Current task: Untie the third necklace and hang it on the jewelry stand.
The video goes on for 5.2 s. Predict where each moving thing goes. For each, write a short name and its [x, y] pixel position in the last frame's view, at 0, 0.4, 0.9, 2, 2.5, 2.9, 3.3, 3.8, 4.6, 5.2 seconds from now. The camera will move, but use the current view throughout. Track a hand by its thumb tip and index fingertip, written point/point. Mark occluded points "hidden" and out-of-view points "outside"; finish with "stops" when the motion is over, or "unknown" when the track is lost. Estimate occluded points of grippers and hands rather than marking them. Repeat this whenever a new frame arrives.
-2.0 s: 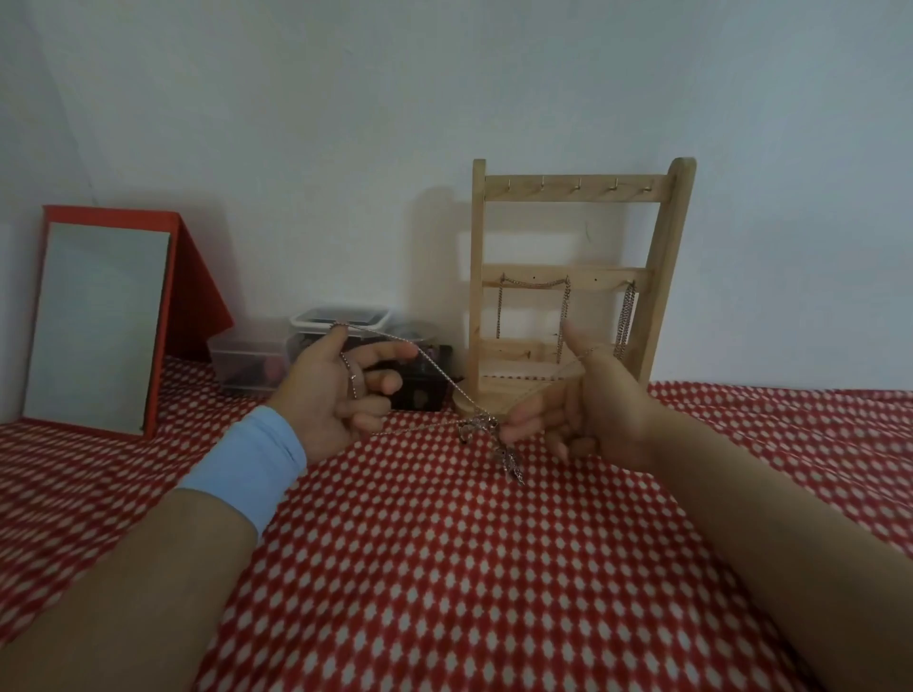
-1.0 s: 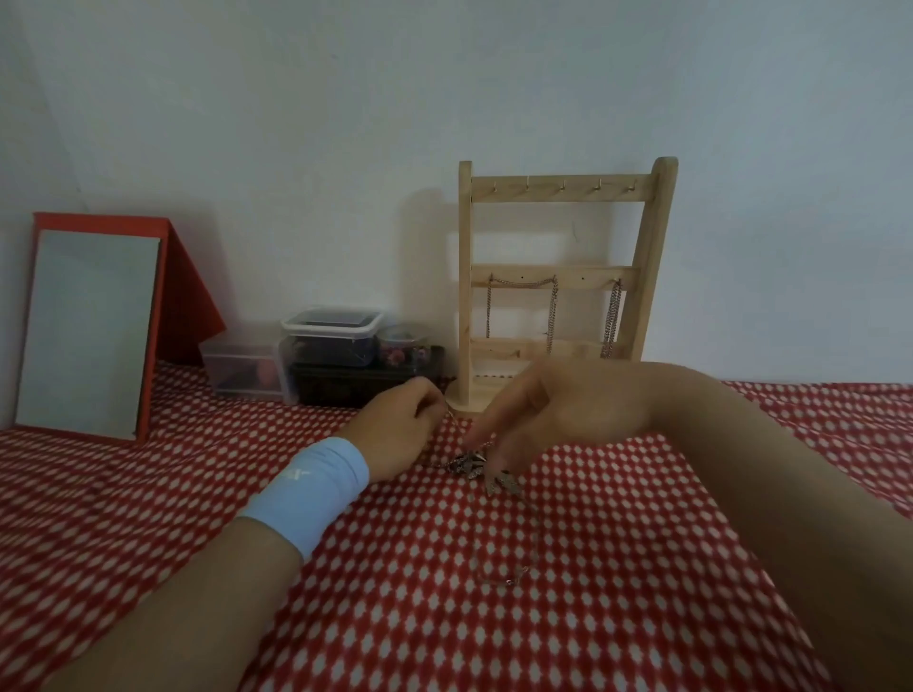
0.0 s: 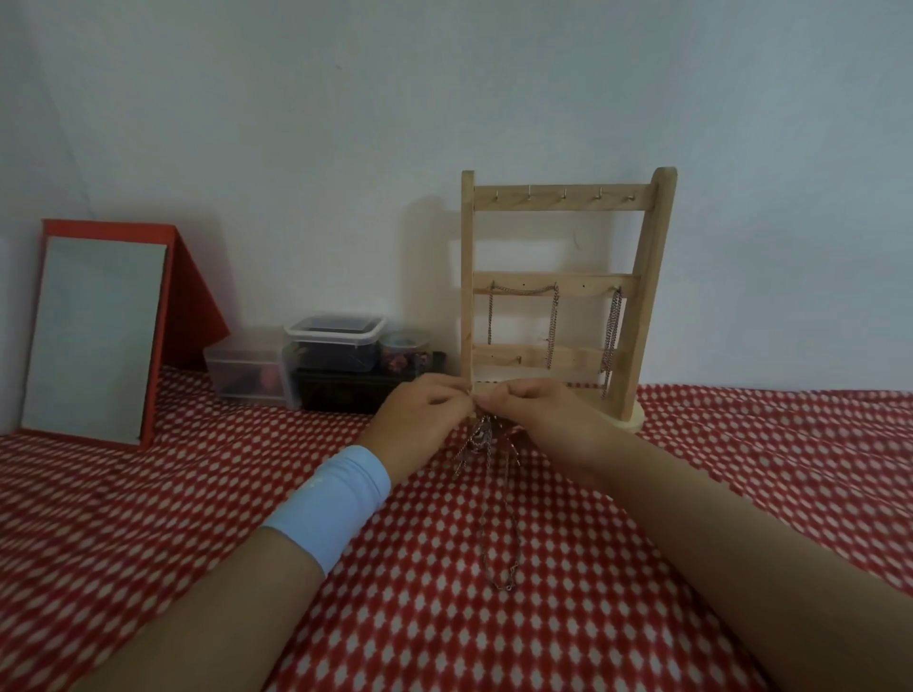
tangled silver pendant necklace: [488, 445] [491, 445] [478, 423] [458, 439] [476, 447] [460, 437] [454, 441] [441, 448] [434, 424] [441, 413]
left hand: [472, 400]/[486, 401] [481, 409]/[479, 407] [442, 377]/[430, 392] [402, 397]/[409, 403] [488, 425]/[481, 391] [463, 403]/[471, 397] [473, 405]/[476, 396] [460, 425]/[463, 423] [435, 367]/[445, 358] [443, 401]/[448, 426]
right hand: [478, 390]/[462, 409] [480, 397]/[470, 403] [490, 393]/[492, 423] [518, 419]/[492, 393] [516, 429]/[478, 387] [495, 453]/[475, 442] [469, 427]/[465, 422] [492, 399]/[494, 419] [505, 420]/[494, 423] [548, 337]/[524, 341]

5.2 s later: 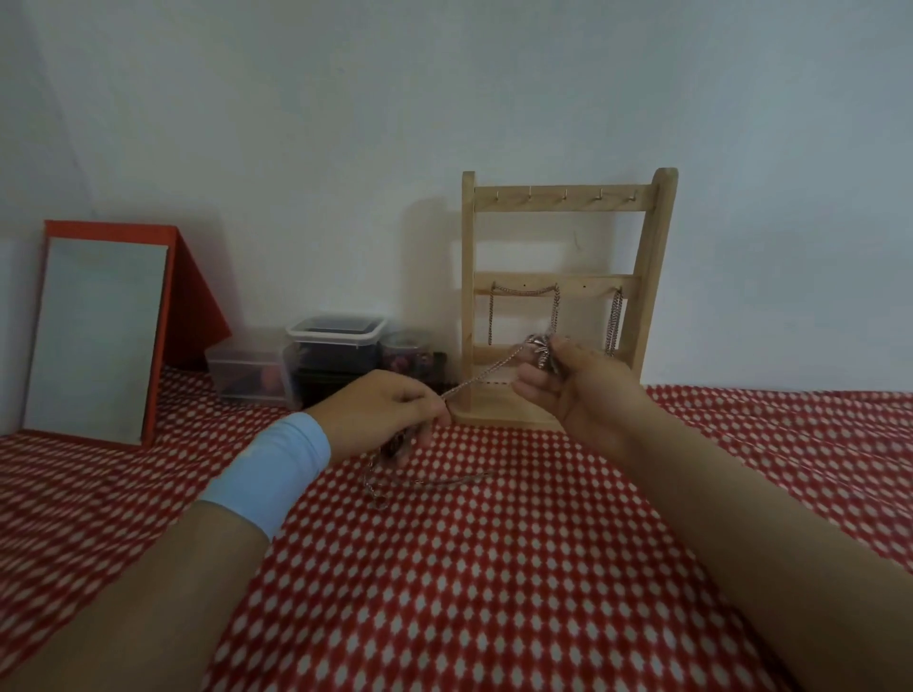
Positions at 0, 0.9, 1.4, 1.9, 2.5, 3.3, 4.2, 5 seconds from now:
tangled silver pendant necklace: [442, 414] [452, 472] [503, 436] [475, 461] stops
left hand: [444, 402]/[449, 427] [464, 443]/[460, 453] [416, 394]/[404, 426] [488, 416]/[500, 390] [460, 422]/[476, 422] [468, 417]/[476, 417] [473, 414]/[477, 414] [472, 415]/[486, 408]
right hand: [549, 338]/[525, 342] [485, 444]/[480, 453] [508, 394]/[508, 409] [489, 420]/[484, 422] [476, 418]/[475, 423] [484, 414]/[477, 413] [489, 408]/[479, 419] [487, 408]/[478, 413]

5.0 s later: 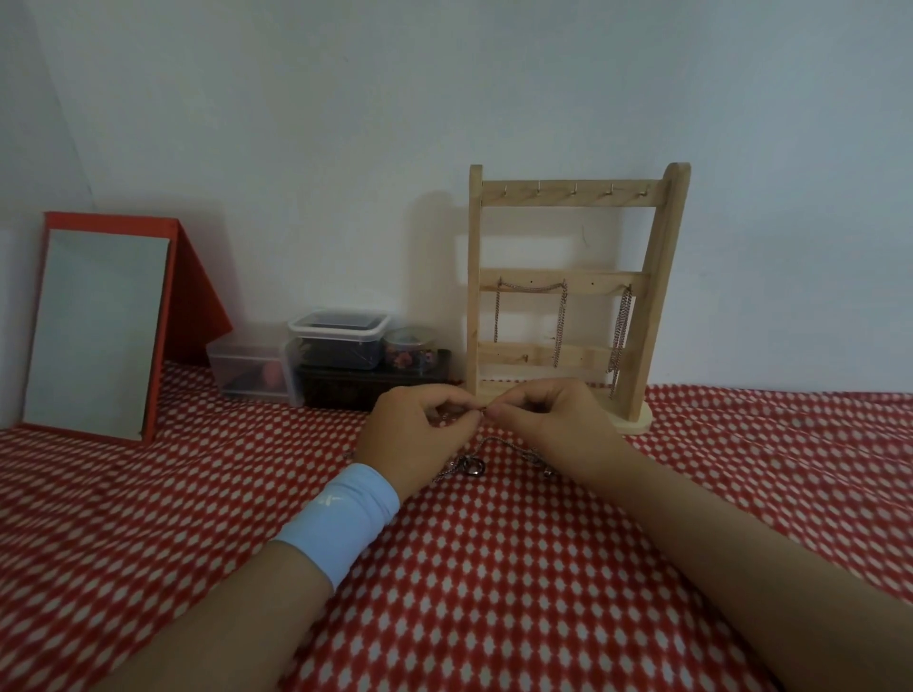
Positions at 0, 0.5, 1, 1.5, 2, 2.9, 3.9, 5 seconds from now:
tangled silver pendant necklace: [475, 462] [475, 463] [474, 462] [477, 464] [472, 468] [473, 421] [478, 444] [477, 457]
left hand: [478, 413]/[491, 406] [487, 416]/[492, 404] [474, 409]/[484, 394] [473, 453]/[489, 449] [474, 453]/[473, 430] [441, 407]/[453, 427] [472, 412]/[483, 418] [469, 405]/[488, 405]
right hand: [492, 406]/[484, 411] [492, 404]/[482, 410] [486, 406]/[475, 413] [505, 412]/[514, 446] [485, 444]/[453, 427] [503, 386]/[498, 405] [483, 416]/[477, 422] [485, 405]/[486, 428]

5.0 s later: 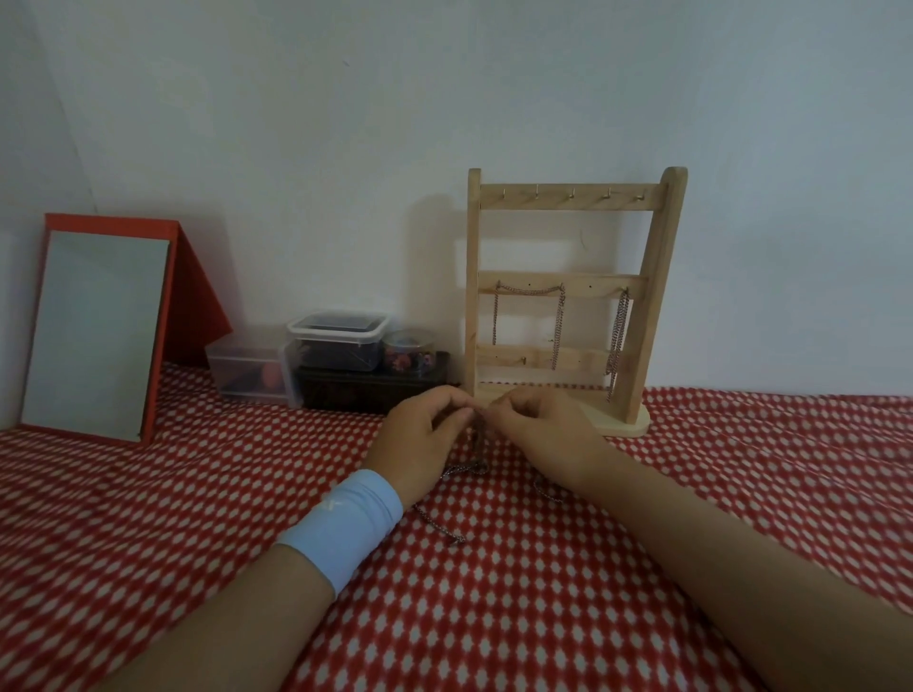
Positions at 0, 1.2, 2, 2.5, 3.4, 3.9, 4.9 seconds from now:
tangled silver pendant necklace: [475, 459] [475, 457] [466, 459] [472, 472] [476, 471] [475, 470] [456, 460]
left hand: [467, 407]/[486, 407] [474, 414]/[487, 412] [466, 403]/[478, 432] [464, 398]/[478, 412] [475, 406]/[485, 407] [482, 419]/[486, 440] [416, 380]/[413, 406]
right hand: [483, 407]/[484, 431] [488, 426]/[501, 451] [495, 415]/[511, 414] [479, 401]/[486, 430] [490, 411]/[487, 430] [484, 405]/[485, 448] [479, 464]/[473, 430]

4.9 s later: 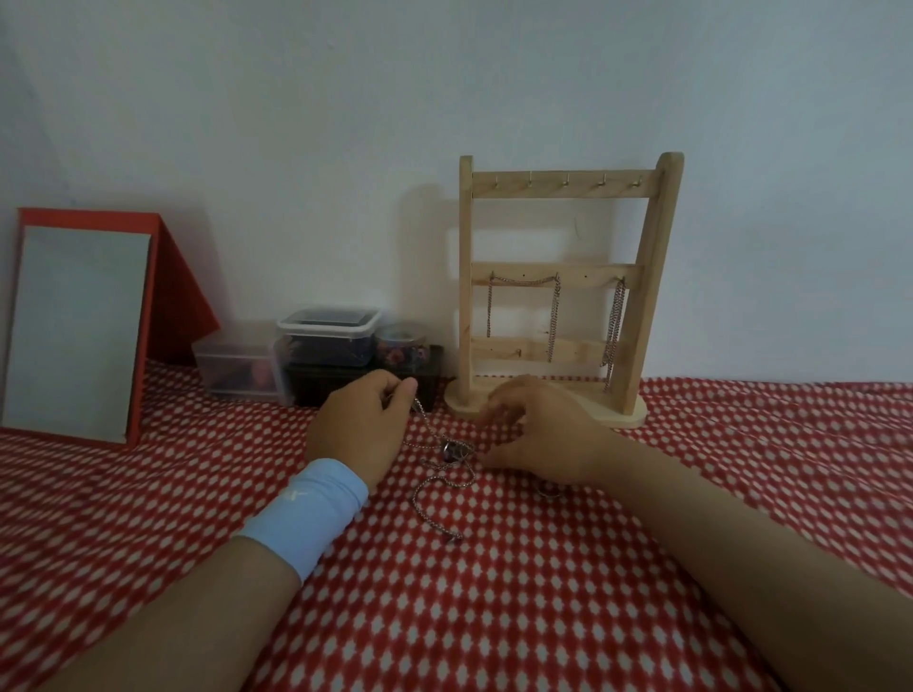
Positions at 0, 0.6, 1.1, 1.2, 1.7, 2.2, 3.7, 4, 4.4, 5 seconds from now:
tangled silver pendant necklace: [452, 455] [461, 460] [441, 451] [437, 450] [442, 445] [445, 438] [469, 457] [457, 459] [457, 458] [442, 442]
left hand: [410, 374]/[407, 401] [467, 411]/[478, 422] [456, 394]/[462, 423] [461, 393]/[465, 427] [459, 412]/[467, 435] [452, 400]/[464, 418] [474, 420]/[476, 427] [457, 410]/[469, 407] [455, 404]/[461, 408] [421, 401]/[441, 423]
right hand: [476, 458]/[469, 424] [532, 348]/[527, 370] [484, 400]/[463, 367] [472, 406]/[454, 380] [502, 410]/[485, 407] [470, 424]/[468, 432] [474, 393]/[486, 431] [470, 410]/[467, 429] [468, 413]/[461, 412] [474, 415]/[472, 428]

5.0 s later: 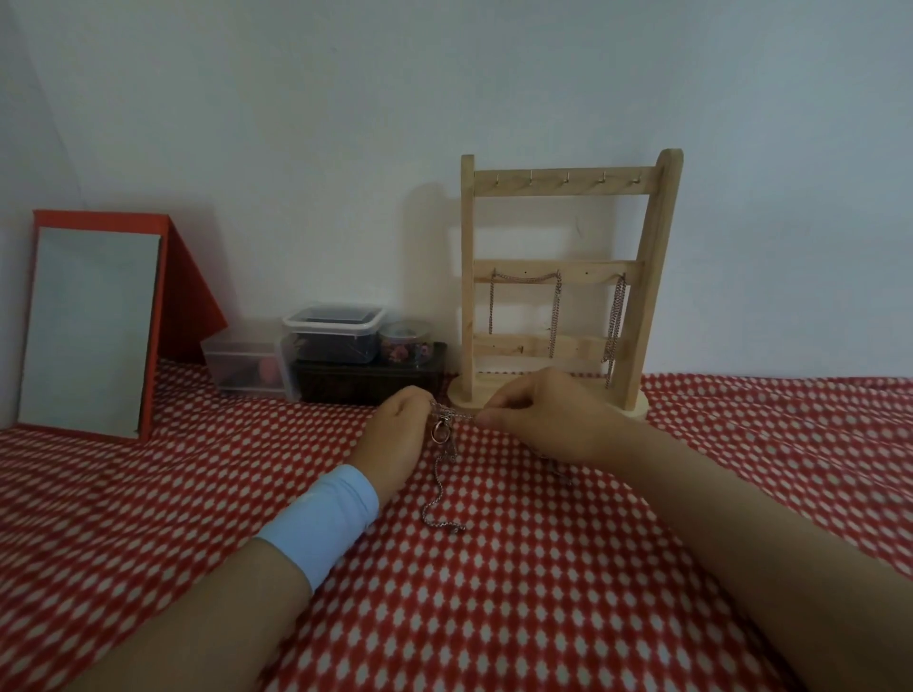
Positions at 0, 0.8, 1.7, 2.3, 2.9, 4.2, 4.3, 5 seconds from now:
tangled silver pendant necklace: [445, 437] [465, 451] [453, 456] [457, 463] [473, 460] [450, 455] [447, 456] [474, 453]
left hand: [424, 397]/[444, 418] [464, 407]/[479, 405] [472, 407]/[484, 403] [472, 415]/[484, 415] [483, 420]/[487, 419] [455, 401]/[468, 414] [455, 401]/[465, 411] [479, 428]/[482, 421]
right hand: [477, 411]/[474, 423] [479, 394]/[477, 409] [490, 365]/[491, 403] [489, 417]/[461, 402] [478, 396]/[480, 413] [475, 422]/[453, 384] [465, 429]/[448, 400] [479, 377]/[483, 414]

